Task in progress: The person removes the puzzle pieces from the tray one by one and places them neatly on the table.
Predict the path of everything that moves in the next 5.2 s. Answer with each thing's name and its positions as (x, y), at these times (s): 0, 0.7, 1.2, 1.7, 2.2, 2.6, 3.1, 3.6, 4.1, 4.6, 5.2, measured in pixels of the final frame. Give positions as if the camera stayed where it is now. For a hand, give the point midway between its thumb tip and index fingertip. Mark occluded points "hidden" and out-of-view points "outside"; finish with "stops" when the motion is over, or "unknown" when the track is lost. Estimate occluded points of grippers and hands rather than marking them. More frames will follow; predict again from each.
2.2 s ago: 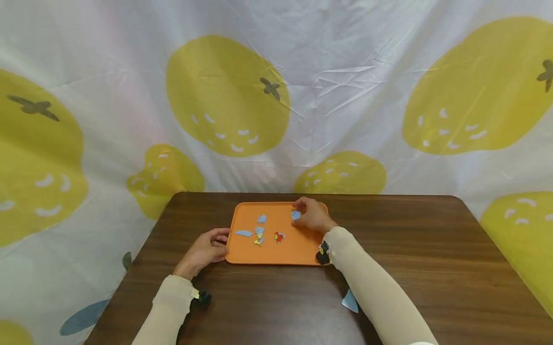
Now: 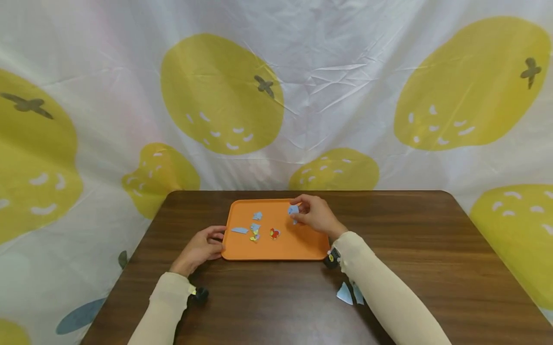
light blue puzzle piece: (294, 213) (298, 216) (304, 220) (313, 227) (325, 237) (337, 247) (351, 256) (365, 263) (377, 270) (386, 279) (388, 291)
right hand: (293, 208) (298, 210) (304, 213) (312, 219) (324, 229) (335, 238) (349, 247) (362, 254) (373, 260) (381, 269) (383, 279)

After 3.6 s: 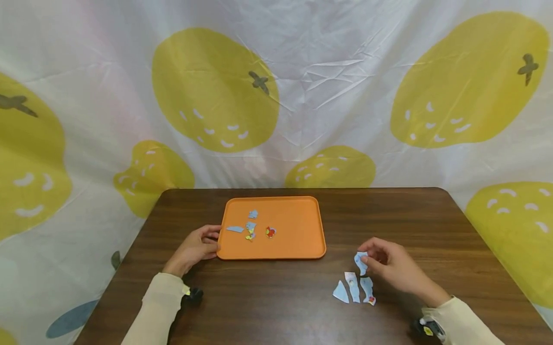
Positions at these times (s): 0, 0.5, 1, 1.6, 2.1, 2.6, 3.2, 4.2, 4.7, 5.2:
light blue puzzle piece: (361, 263) (373, 269) (382, 278) (384, 291) stops
right hand: (358, 252) (369, 259) (378, 267) (379, 277) (380, 277) (379, 271) (370, 262) (348, 249) (335, 241) (322, 230)

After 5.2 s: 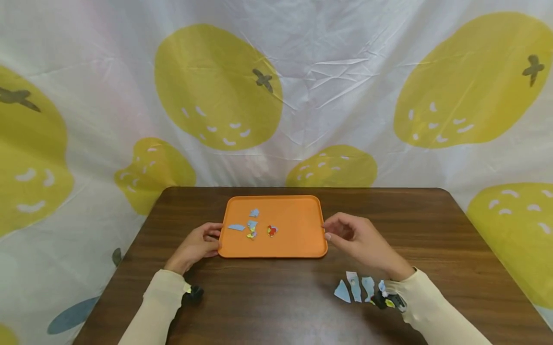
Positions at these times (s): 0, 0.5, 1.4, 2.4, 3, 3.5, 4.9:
red and yellow puzzle piece: (272, 230) (272, 230) (272, 230) (271, 230) (271, 231) (274, 231) (285, 237)
right hand: (324, 229) (303, 219) (275, 215) (271, 226) (270, 228) (272, 229) (284, 233)

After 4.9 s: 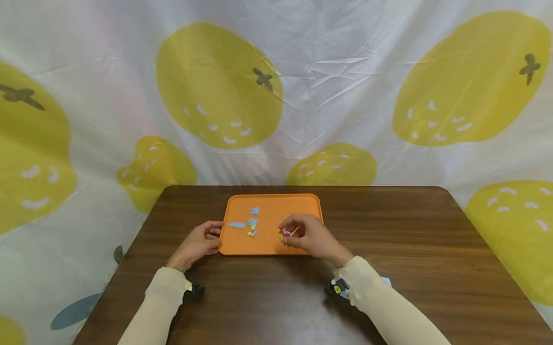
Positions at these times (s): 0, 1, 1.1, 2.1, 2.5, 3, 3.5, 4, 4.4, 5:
red and yellow puzzle piece: (285, 235) (312, 243) (316, 244) (357, 255) (373, 262) (392, 276) (400, 288) stops
right hand: (284, 231) (311, 239) (314, 239) (355, 247) (371, 253) (388, 266) (395, 276) (395, 278) (393, 271) (380, 259)

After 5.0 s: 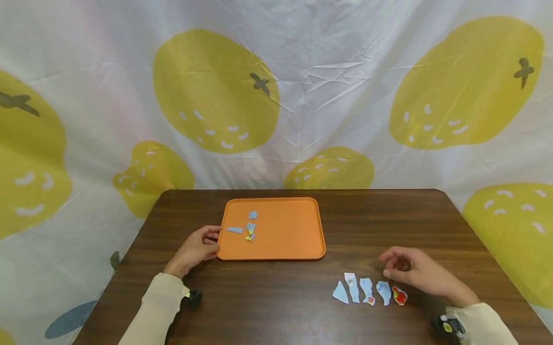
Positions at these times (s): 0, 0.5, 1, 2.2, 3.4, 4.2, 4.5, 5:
right hand: (379, 262) (365, 250) (352, 240) (296, 227) (255, 222) stops

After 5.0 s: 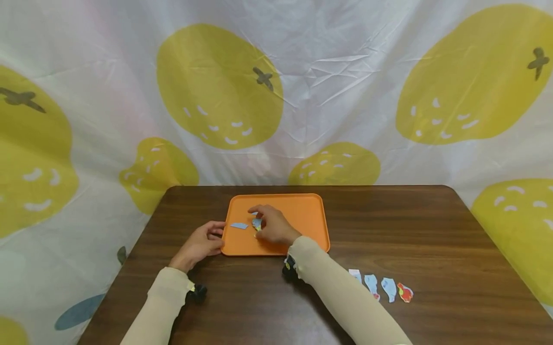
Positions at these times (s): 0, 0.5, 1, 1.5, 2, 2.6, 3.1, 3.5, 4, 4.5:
blue and yellow puzzle piece: (257, 226) (257, 229) (258, 230) (262, 228) (272, 230) (286, 235) (306, 241) (324, 247) (349, 256) (372, 266)
right hand: (256, 220) (257, 224) (260, 223) (263, 223) (273, 224) (287, 226) (305, 232) (323, 238) (347, 246) (369, 255)

